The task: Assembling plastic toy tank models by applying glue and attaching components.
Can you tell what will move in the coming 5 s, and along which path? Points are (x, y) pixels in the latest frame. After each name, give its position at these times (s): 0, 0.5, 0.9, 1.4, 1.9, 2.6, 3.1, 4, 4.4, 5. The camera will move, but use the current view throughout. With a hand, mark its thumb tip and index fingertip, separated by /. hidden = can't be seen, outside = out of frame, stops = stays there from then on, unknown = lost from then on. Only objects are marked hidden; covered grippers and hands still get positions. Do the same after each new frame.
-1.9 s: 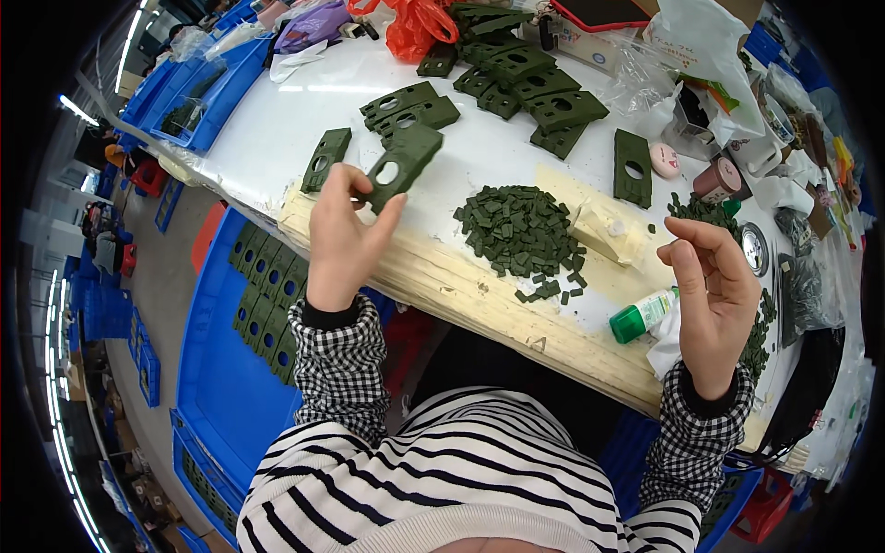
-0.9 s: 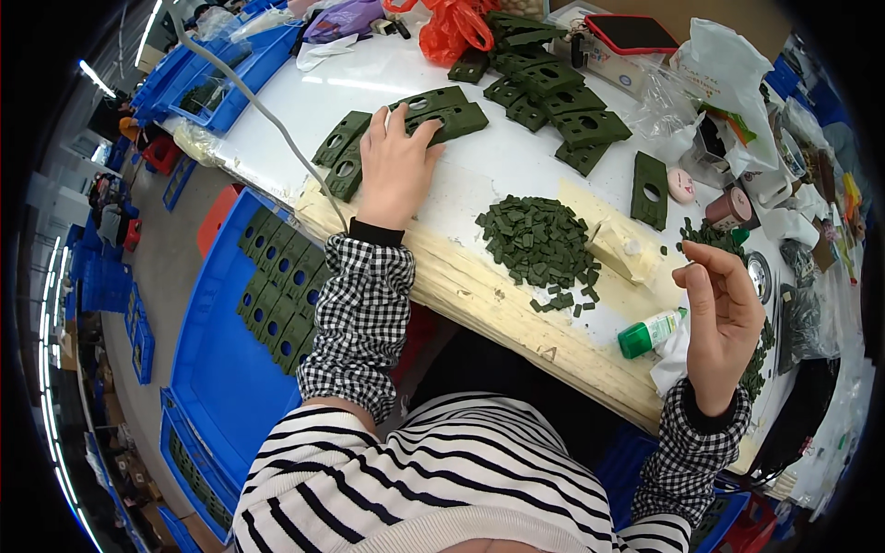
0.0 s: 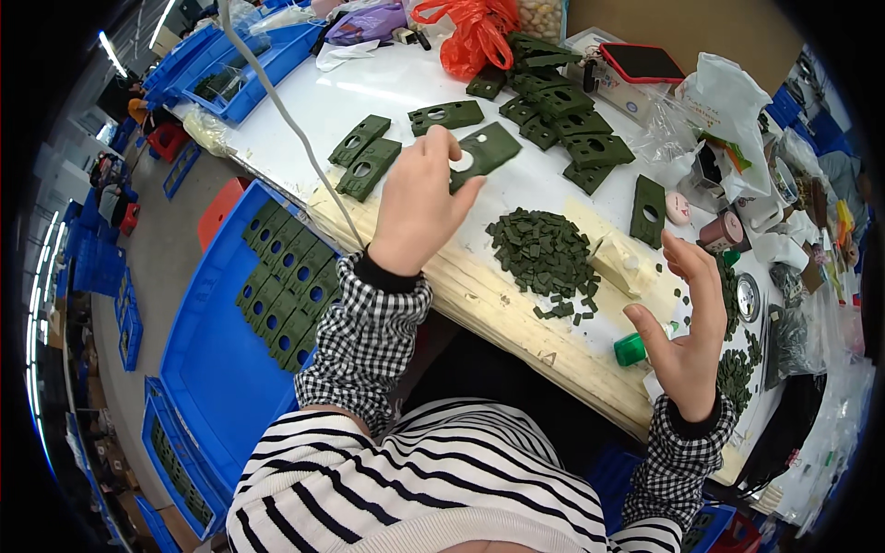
green plastic tank hull: (359, 140) (359, 140) (359, 140) (326, 135) (313, 191) (212, 276) (587, 344) (605, 342) stops
green plastic tank hull: (477, 155) (451, 167) stops
small green hatch piece: hidden hidden hidden hidden hidden hidden (685, 342) (639, 332) stops
left hand: (476, 181)/(452, 155) (429, 413)/(489, 367) (329, 138)/(326, 127) (334, 148)/(314, 149) (259, 257)/(245, 161) (213, 322)/(173, 254) (552, 360)/(582, 311) (580, 366)/(612, 317) (580, 368)/(610, 320) (580, 369)/(606, 321)
right hand: (630, 310)/(666, 238) (641, 304)/(670, 246) (653, 311)/(684, 247) (656, 332)/(703, 267) (729, 325)/(731, 320) (688, 320)/(694, 315) (686, 364)/(688, 345) (639, 337)/(641, 336) (632, 335)/(636, 335) (630, 335)/(637, 337)

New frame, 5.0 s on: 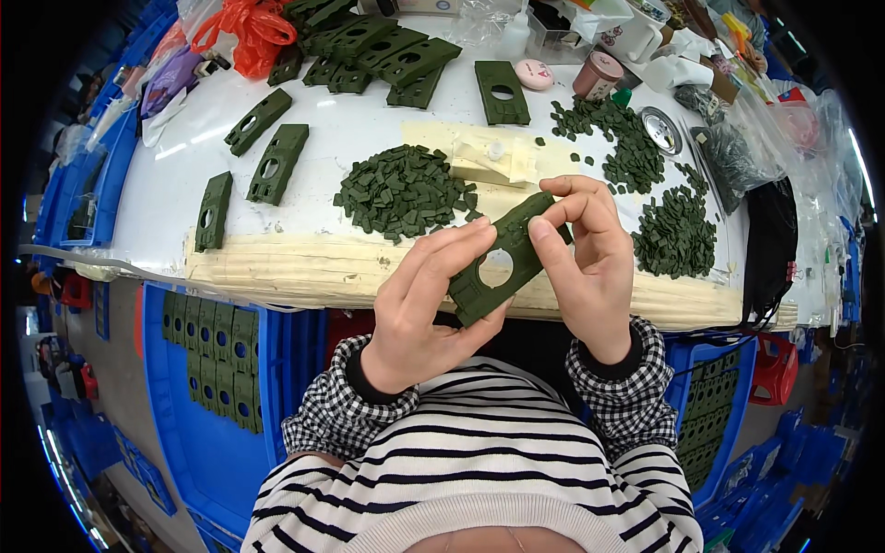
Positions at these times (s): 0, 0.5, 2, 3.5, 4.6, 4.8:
green plastic tank hull: (214, 212) (214, 212) (214, 212) (214, 212) (150, 335) (172, 366)
green plastic tank hull: (505, 257) (503, 261) (506, 267) (199, 210) (137, 334) (160, 367)
left hand: (496, 293)/(488, 231) (495, 294)/(489, 239) (491, 305)/(461, 212) (185, 207)/(193, 230) (163, 352)/(152, 354) (182, 383)/(172, 383)
right hand: (532, 230)/(543, 228) (530, 232)/(545, 233) (564, 228)/(566, 210) (586, 247)/(586, 249) (565, 257)/(564, 258) (542, 266)/(541, 266)

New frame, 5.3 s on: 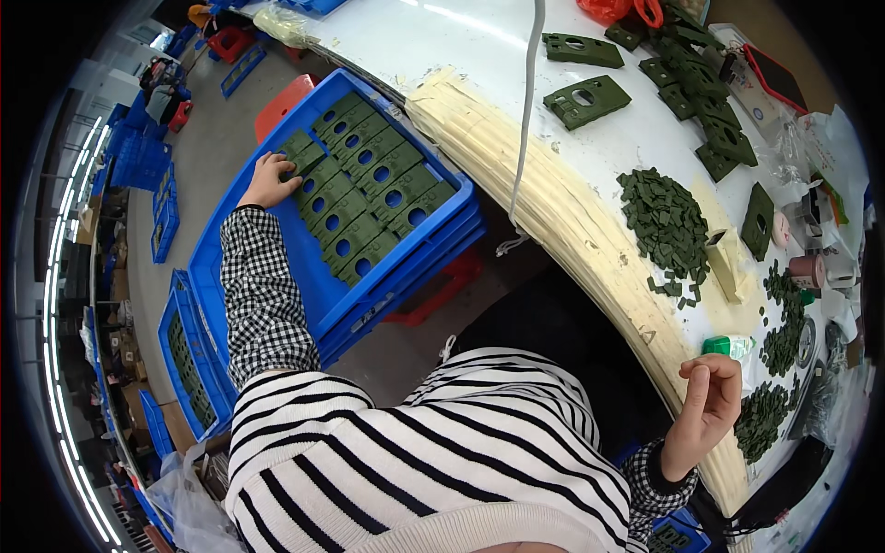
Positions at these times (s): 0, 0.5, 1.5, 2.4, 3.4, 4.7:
light grey cable: (528, 104) (528, 104) (528, 104) (400, 40) (460, 86) (762, 26)
left hand: (297, 181)/(290, 168) (255, 155)/(257, 167) (227, 140)/(226, 147) (578, 182)/(563, 194) (589, 250)/(577, 251) (598, 153)/(581, 155)

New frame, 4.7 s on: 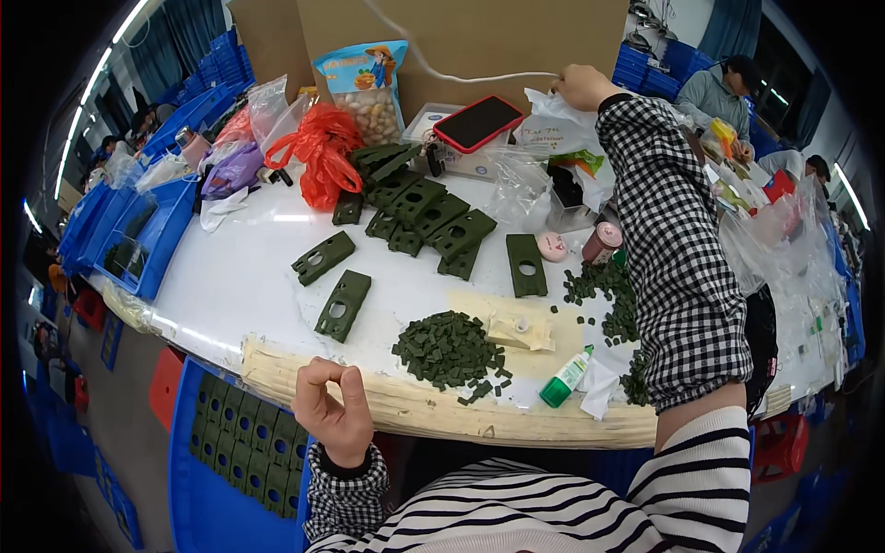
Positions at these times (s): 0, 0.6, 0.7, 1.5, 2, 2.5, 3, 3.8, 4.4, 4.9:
green plastic tank hull: (343, 306) (343, 306) (344, 304) (499, 444) (484, 408) (476, 403) (490, 398) (512, 409) stops
light grey cable: (449, 77) (462, 99) (462, 99) (462, 99) (462, 99) hidden hidden hidden hidden hidden
small green hatch piece: hidden hidden hidden hidden hidden hidden (643, 292) (565, 399) (546, 392) (543, 391)
left hand: (352, 368)/(343, 377) (350, 336)/(321, 329) (352, 335)/(319, 324) (469, 465)/(474, 382) (499, 450)/(490, 367) (495, 436)/(477, 362) (511, 430)/(492, 360) (534, 436)/(519, 376) (534, 439)/(520, 382) unknown
right hand: (553, 83)/(562, 80) (624, 76)/(611, 41) (657, 118)/(633, 82) (533, 475)/(539, 407) (606, 389)/(618, 339) (630, 306)/(634, 299) (646, 303)/(645, 294) (569, 404)/(566, 393) (550, 397)/(550, 393) (548, 398)/(548, 393)

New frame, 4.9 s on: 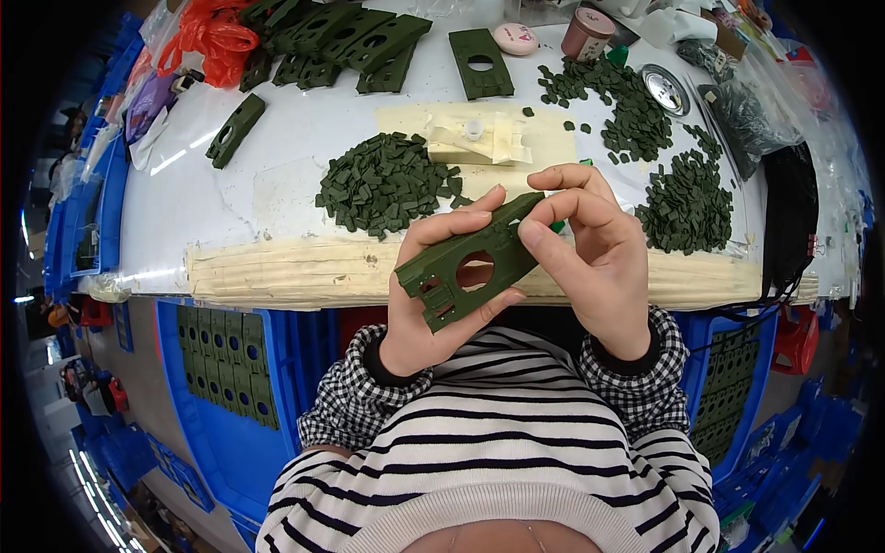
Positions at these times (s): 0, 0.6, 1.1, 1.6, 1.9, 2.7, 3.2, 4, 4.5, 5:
green plastic tank hull: (471, 262) (471, 265) (463, 273) (320, 251) (324, 245) (391, 276) (467, 280) (483, 279) stops
small green rectangular piece: hidden hidden hidden hidden hidden (514, 193) (537, 221) (541, 226) (518, 265) (482, 268)
right hand: (526, 236)/(527, 228) (523, 236)/(531, 230) (522, 247)/(538, 240) (549, 241)/(552, 222) (506, 242)/(498, 229) (517, 203)/(520, 195) (541, 228)/(532, 206) (544, 238)/(540, 216) (528, 269)/(530, 261) (502, 278)/(504, 267)

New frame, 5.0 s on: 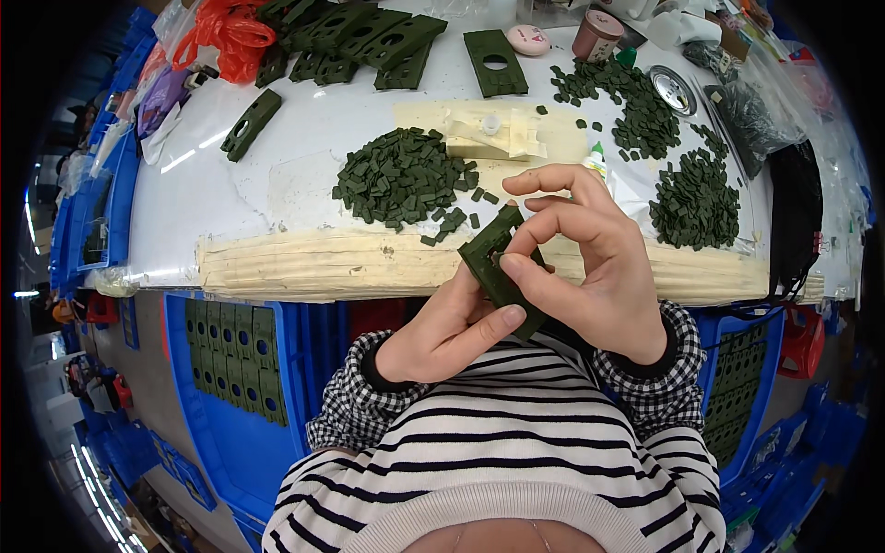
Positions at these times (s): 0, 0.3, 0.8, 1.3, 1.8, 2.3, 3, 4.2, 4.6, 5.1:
green plastic tank hull: (503, 270) (502, 270) (502, 271) (507, 304) (487, 293) (493, 292) (468, 292) (462, 244) (445, 232) (443, 230)
small green rectangular piece: hidden hidden hidden hidden hidden hidden (666, 176) (598, 236) (515, 279) (503, 281)
left hand: (516, 310)/(520, 231) (516, 311)/(520, 232) (517, 314)/(523, 237) (474, 309)/(529, 280) (469, 263)/(515, 244) (528, 348)/(512, 234) (498, 344)/(479, 232) (483, 273)/(461, 180) (455, 262)/(451, 177) (458, 257)/(454, 179)
right hand: (519, 267)/(521, 256) (517, 266)/(521, 257) (518, 263)/(527, 259) (553, 296)/(549, 225) (539, 321)/(548, 230) (538, 320)/(552, 236) (676, 180)/(683, 180) (615, 238)/(609, 224) (536, 286)/(542, 272) (522, 283)/(527, 274)

